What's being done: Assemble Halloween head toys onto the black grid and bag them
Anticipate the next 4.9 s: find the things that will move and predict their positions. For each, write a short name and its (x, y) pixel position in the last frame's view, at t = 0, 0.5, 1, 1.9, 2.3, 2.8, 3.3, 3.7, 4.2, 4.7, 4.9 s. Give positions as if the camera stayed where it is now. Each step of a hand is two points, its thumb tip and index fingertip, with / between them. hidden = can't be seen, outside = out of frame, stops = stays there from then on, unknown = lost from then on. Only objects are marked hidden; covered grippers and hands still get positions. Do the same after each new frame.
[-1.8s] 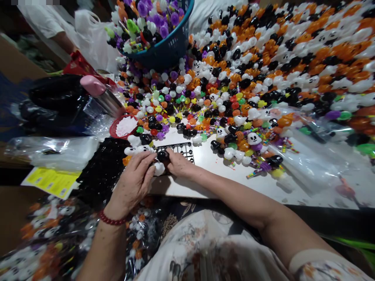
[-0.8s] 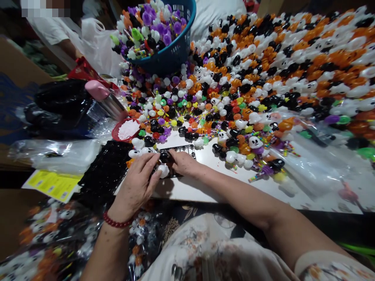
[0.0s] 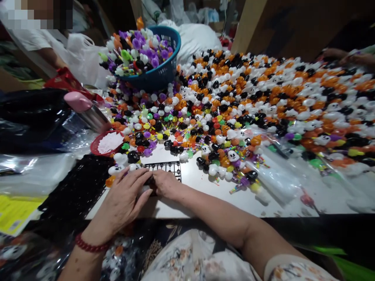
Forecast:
black plastic grid: (159, 176) (158, 182) (156, 181) (158, 181) (158, 183) (157, 180) (155, 181) (156, 181) stops
small toy with orange collar: hidden hidden hidden (155, 167) (144, 170) hidden hidden hidden hidden hidden hidden
white ghost toy with green collar: (185, 156) (185, 156) (185, 156) hidden hidden hidden hidden (160, 164) (154, 161) (148, 167) (148, 168)
left hand: (149, 190)/(154, 174) (151, 191)/(153, 174) (152, 190)/(154, 179) (140, 182)/(146, 169) (142, 181)/(146, 164) (144, 181)/(147, 168) (143, 181)/(146, 171) (143, 182)/(147, 171) (143, 181)/(147, 170) (144, 181)/(149, 163) (147, 182)/(152, 164)

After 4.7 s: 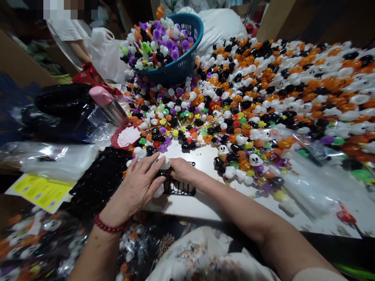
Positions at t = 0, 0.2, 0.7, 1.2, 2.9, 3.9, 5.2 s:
black head toy with black collar: (186, 148) (186, 148) (186, 148) (186, 148) (177, 147) (179, 147) (163, 153)
left hand: (162, 177)/(167, 159) (165, 178)/(169, 160) (163, 178)/(165, 166) (164, 176)/(165, 165) (161, 170)/(164, 155) (161, 171)/(164, 156) (156, 163)/(161, 147)
right hand: (169, 171)/(163, 169) (169, 172)/(163, 170) (169, 170)/(167, 169) (196, 138)/(193, 138) (195, 150)/(190, 149) (172, 162)/(176, 161) (169, 161)/(163, 158)

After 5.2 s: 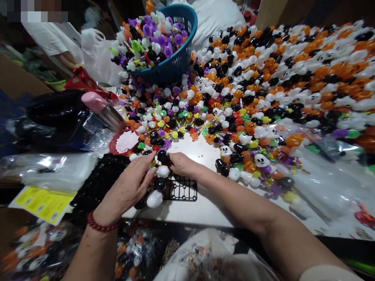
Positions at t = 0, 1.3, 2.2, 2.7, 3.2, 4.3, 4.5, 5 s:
black plastic grid: (175, 185) (171, 188) (181, 172) (184, 189) (199, 186) (194, 181) (192, 181) (191, 176)
black head toy with orange collar: (159, 184) (159, 184) (179, 171) (181, 181) stops
white ghost toy with green collar: (163, 172) (163, 172) (177, 161) (181, 166) stops
black head toy with black collar: (163, 158) (163, 159) (175, 148) (179, 151) stops
white skull toy: hidden hidden hidden hidden hidden (238, 178) (203, 186) (191, 190)
left hand: (155, 172)/(159, 154) (58, 208)/(94, 177) (138, 181)/(151, 167) (167, 197)/(168, 171) (176, 193)/(178, 173) (198, 207)/(197, 196) (197, 207)/(197, 198) (196, 207)/(197, 199)
right hand: (170, 166)/(163, 162) (178, 176)/(178, 162) (184, 149)/(183, 144) (204, 203)/(202, 177) (247, 207)/(239, 195) (221, 188)/(220, 181) (194, 193)/(196, 188) (193, 193)/(190, 193)

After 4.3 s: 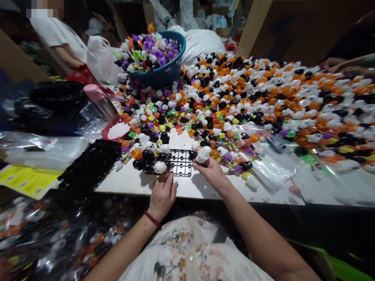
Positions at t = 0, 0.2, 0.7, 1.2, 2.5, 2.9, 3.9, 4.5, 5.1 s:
white skull toy: (203, 155) (179, 163) (170, 168) (169, 169) (173, 165) hidden hidden hidden hidden
white ghost toy with green collar: hidden hidden hidden hidden hidden hidden (192, 143) (185, 149) (175, 155)
left hand: (175, 184)/(174, 174) (173, 184)/(174, 176) (173, 185)/(174, 176) (173, 185)/(175, 176) (171, 170)/(176, 159) (172, 169)/(178, 151) (170, 169)/(174, 162) stops
right hand: (191, 164)/(193, 161) (172, 169)/(174, 168) (171, 172)/(169, 172) (172, 175)/(170, 171) (178, 157)/(176, 156) (172, 151)/(168, 149) (200, 149)/(198, 150) (176, 161)/(177, 160) (171, 163)/(170, 160)

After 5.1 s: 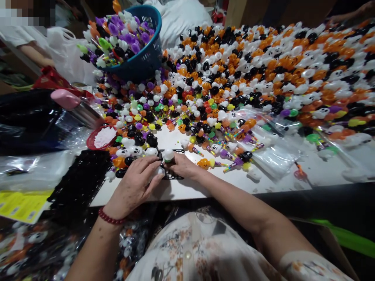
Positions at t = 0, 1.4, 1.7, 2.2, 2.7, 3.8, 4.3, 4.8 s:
white head toy with peach collar: (185, 144) (185, 144) (185, 144) (185, 147) (161, 154) hidden hidden hidden
orange pumpkin toy: (203, 164) (203, 164) (203, 164) hidden hidden (199, 162) (169, 147) (163, 151)
left hand: (160, 176)/(164, 164) (161, 175)/(168, 161) (161, 171)/(165, 157) (158, 171)/(162, 157) (155, 168)/(161, 156) (158, 165)/(161, 152) (157, 166)/(162, 151) (158, 163)/(162, 145)
right hand: (165, 166)/(164, 162) (164, 170)/(159, 168) (170, 164)/(169, 162) (196, 152)/(195, 152) (166, 150)/(164, 152) (216, 162)/(215, 166) (160, 156)/(161, 156) (160, 160)/(157, 156)

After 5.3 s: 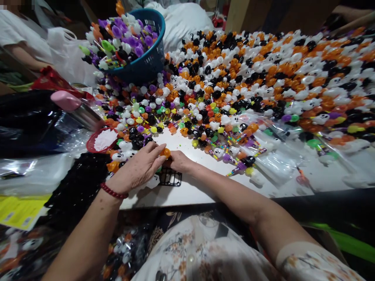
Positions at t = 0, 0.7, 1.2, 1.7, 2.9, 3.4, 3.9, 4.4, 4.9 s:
black plastic grid: (166, 174) (164, 176) (162, 179) (160, 181) (174, 176) (183, 182) (182, 181) (184, 180) (180, 179)
orange pumpkin toy: (166, 153) hidden hidden hidden (176, 164) (176, 164) (176, 164) hidden hidden
black head toy with purple collar: hidden hidden hidden hidden hidden (223, 161) (193, 151) (188, 150) (214, 150)
left hand: (164, 158)/(168, 147) (165, 159)/(167, 160) (161, 162)/(164, 162) (160, 165)/(165, 162) (194, 204)/(192, 185) (192, 224)/(207, 207) (182, 171)/(184, 163) (184, 170)/(186, 164) (181, 164)/(181, 164)

